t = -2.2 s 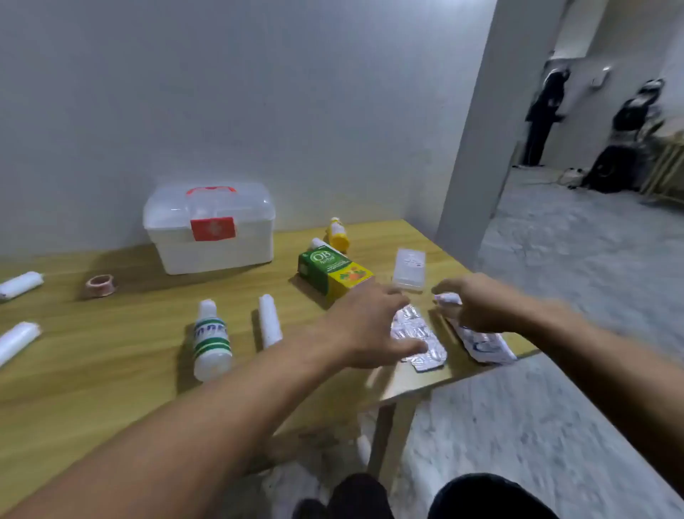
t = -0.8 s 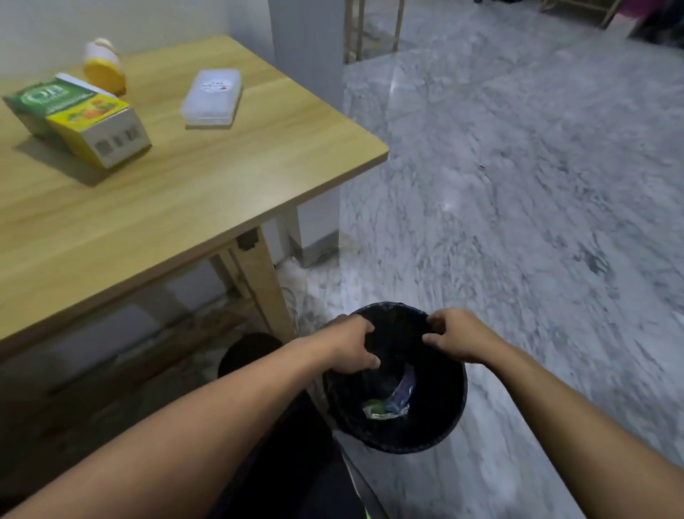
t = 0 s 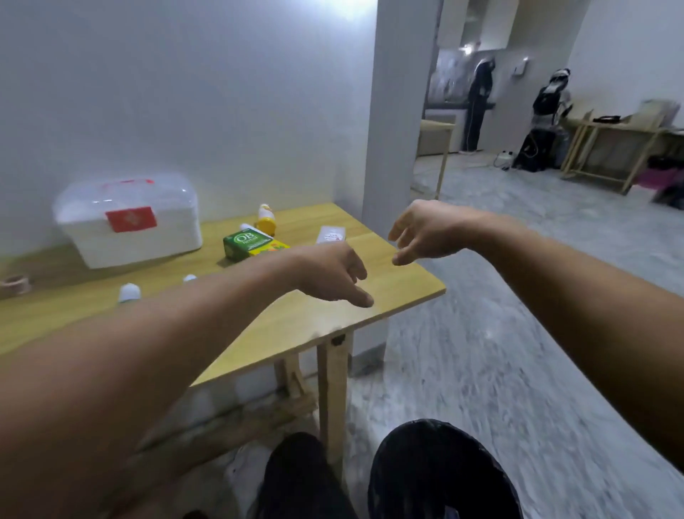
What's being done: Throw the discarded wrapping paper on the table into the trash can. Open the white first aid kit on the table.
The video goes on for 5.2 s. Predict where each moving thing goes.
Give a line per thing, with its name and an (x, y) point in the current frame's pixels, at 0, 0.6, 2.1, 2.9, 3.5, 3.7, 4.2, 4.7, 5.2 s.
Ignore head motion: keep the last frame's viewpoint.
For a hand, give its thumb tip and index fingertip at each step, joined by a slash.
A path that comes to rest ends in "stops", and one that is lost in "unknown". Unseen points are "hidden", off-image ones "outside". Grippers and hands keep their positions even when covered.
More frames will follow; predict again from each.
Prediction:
white first aid kit with red latch: (130, 222) (130, 222) (151, 234) (148, 233) (145, 231) (141, 229) (135, 230) (145, 224) (137, 221)
left hand: (377, 299)/(366, 275) (145, 234)/(136, 221) (84, 201)/(87, 195) (87, 203)/(89, 196) (87, 202)/(90, 196) (86, 203)/(85, 190) (73, 199)/(42, 186) (125, 228)/(75, 205) (124, 227)/(78, 203)
right hand: (388, 263)/(387, 240) (196, 221)/(197, 203) (162, 241)/(136, 212) (158, 227)/(154, 211) (158, 226)/(158, 218) (157, 224)/(161, 219) (106, 151)/(116, 155) (145, 159)/(121, 111) (177, 182)/(179, 165)

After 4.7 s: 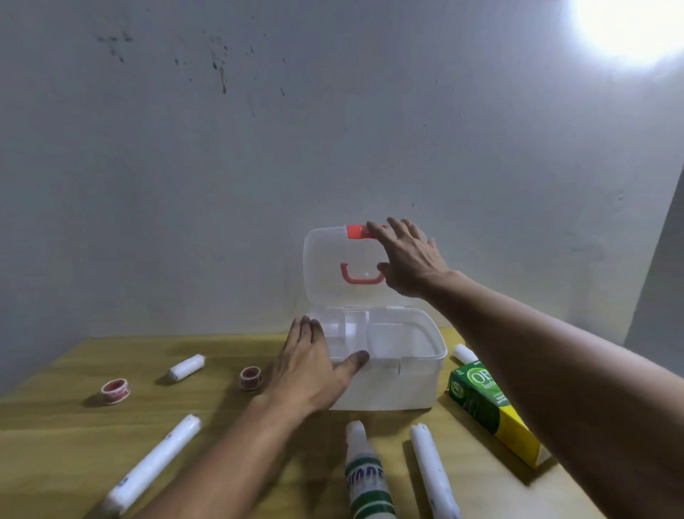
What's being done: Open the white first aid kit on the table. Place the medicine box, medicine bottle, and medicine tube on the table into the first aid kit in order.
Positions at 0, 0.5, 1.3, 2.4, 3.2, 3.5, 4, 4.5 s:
green and yellow medicine box: (498, 412) (498, 412) (483, 323) (390, 344) stops
flat clear plastic case: (607, 406) (607, 406) (607, 406) (607, 406) (526, 322) (411, 321) (382, 338) (387, 336)
left hand: (364, 349)/(318, 311) (363, 346)/(320, 308) (381, 356)/(362, 322) (393, 355)/(371, 311) (392, 332)/(376, 329) (360, 331)/(335, 342) (359, 334)/(340, 327) (381, 330)/(371, 316)
right hand: (382, 266)/(372, 220) (414, 296)/(414, 275) (487, 323)/(482, 298) (461, 312)/(462, 302) (528, 340)/(540, 330) (427, 327)/(439, 311) (382, 349)/(379, 328) (482, 319)/(477, 317)

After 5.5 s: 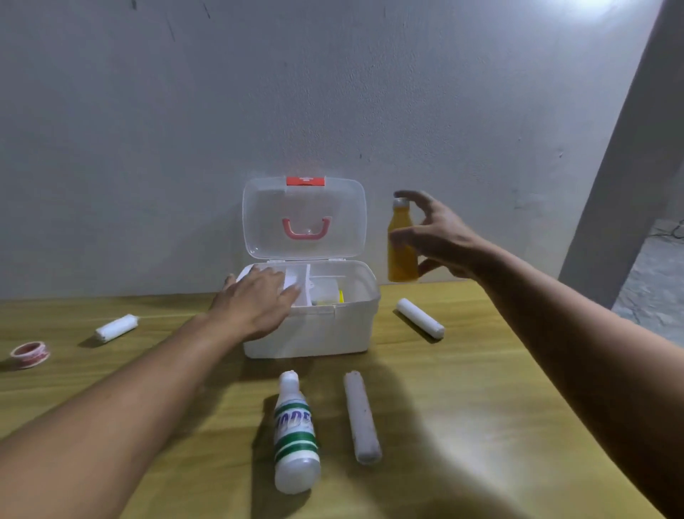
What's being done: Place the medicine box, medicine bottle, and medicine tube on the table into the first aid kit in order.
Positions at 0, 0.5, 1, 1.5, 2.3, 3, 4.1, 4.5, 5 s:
small yellow bottle: (402, 243) (324, 287) stops
white bottle with green stripes: (295, 433) (295, 433) (295, 433) (319, 436) (352, 286) (356, 280) stops
white gauze roll: (361, 417) (361, 417) (361, 417) (361, 417) (361, 417) (361, 417) (360, 345) (344, 270) (346, 279)
white gauze roll: (420, 318) (420, 318) (420, 318) (420, 318) (420, 318) (421, 320) (385, 358) (358, 272) (360, 280)
left hand: (295, 282)/(281, 296) (281, 286)/(277, 287) (298, 279)/(286, 275) (283, 307)/(287, 308) (280, 307)/(284, 306) (290, 335)/(301, 308) (285, 339)/(314, 282) (280, 341)/(315, 288) (290, 350)/(319, 300)
right hand: (390, 241)/(393, 196) (318, 285)/(319, 262) (319, 283)/(324, 252) (291, 430)/(322, 418) (339, 295)/(340, 267) (400, 290)/(400, 288) (347, 319)/(350, 306) (337, 258)/(352, 236) (331, 285)/(351, 264)

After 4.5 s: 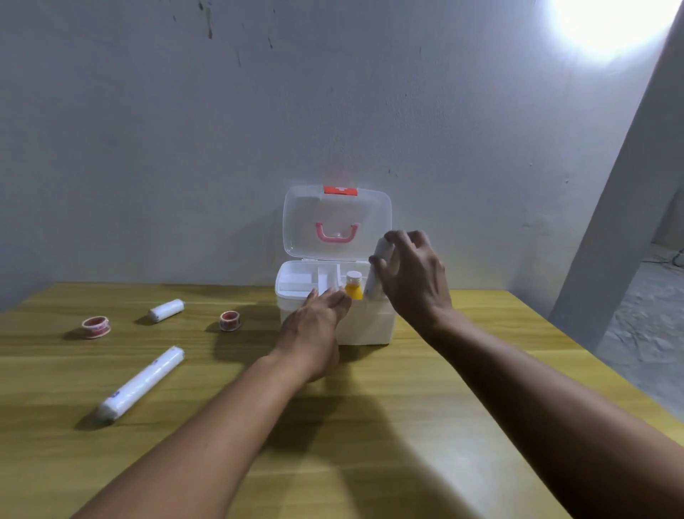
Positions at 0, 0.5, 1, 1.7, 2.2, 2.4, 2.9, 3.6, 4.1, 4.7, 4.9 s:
white gauze roll: (377, 269) (377, 277) (371, 293) stops
white gauze roll: (389, 272) (388, 279) (387, 285) (386, 293) stops
long white gauze roll: (142, 383) (142, 383) (142, 383) (141, 381) (163, 322) (171, 320) (259, 259) (318, 255) (329, 279) stops
short white gauze roll: (167, 310) (167, 310) (167, 310) (167, 310) (203, 285) (218, 275) (256, 248) (284, 263) (303, 273) stops
red and white tape roll: (230, 320) (230, 320) (230, 320) (230, 320) (230, 320) (230, 320) (230, 320) hidden hidden (234, 323) (188, 323)
left hand: (322, 326)/(352, 283) (328, 335)/(354, 293) (326, 330)/(351, 279) (154, 383)/(162, 373) (167, 324)/(173, 307) (180, 318)/(181, 307) (262, 264)/(264, 255) (330, 252)/(314, 255) (264, 270)/(273, 277) (229, 324)/(238, 325) (190, 326)/(188, 323)
right hand: (374, 258)/(387, 240) (366, 281)/(384, 264) (395, 309)/(376, 281) (326, 329)/(316, 283) (339, 343)/(330, 300) (344, 344)/(331, 301) (348, 344)/(350, 293) (358, 346)/(354, 304) (326, 333)/(324, 286) (322, 345)/(314, 299) (320, 343)/(314, 301)

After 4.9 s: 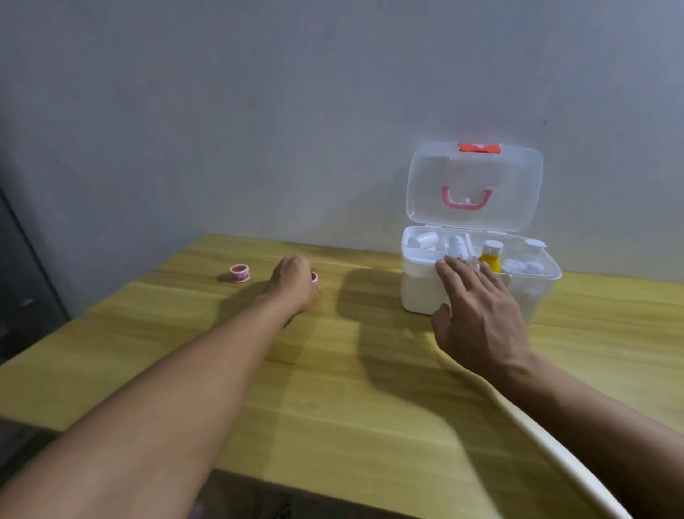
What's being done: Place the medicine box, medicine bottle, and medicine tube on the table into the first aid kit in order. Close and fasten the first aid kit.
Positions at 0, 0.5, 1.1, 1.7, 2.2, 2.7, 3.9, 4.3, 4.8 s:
white first aid kit with red latch: (476, 255) (476, 255) (476, 255) (476, 255) (476, 255) (474, 258) (476, 269) (477, 270) (471, 261)
red and white tape roll: (312, 279) (255, 277) (429, 232) (442, 258) (448, 253) stops
red and white tape roll: (239, 273) (241, 276) (416, 235) hidden hidden hidden hidden hidden hidden
left hand: (315, 282)/(313, 279) (266, 284)/(258, 279) (442, 241)/(433, 233) (446, 242)/(442, 245) (421, 245)/(421, 264) (462, 253)/(431, 236) (472, 279)/(454, 221) (472, 283)/(456, 229) (444, 278)/(451, 217)
right hand: (450, 315)/(445, 269) (448, 316)/(443, 263) (486, 326)/(480, 261) (515, 335)/(514, 281) (498, 325)/(498, 278) (498, 185)/(499, 154) (509, 280)/(526, 223) (506, 282)/(526, 227) (509, 282)/(519, 221)

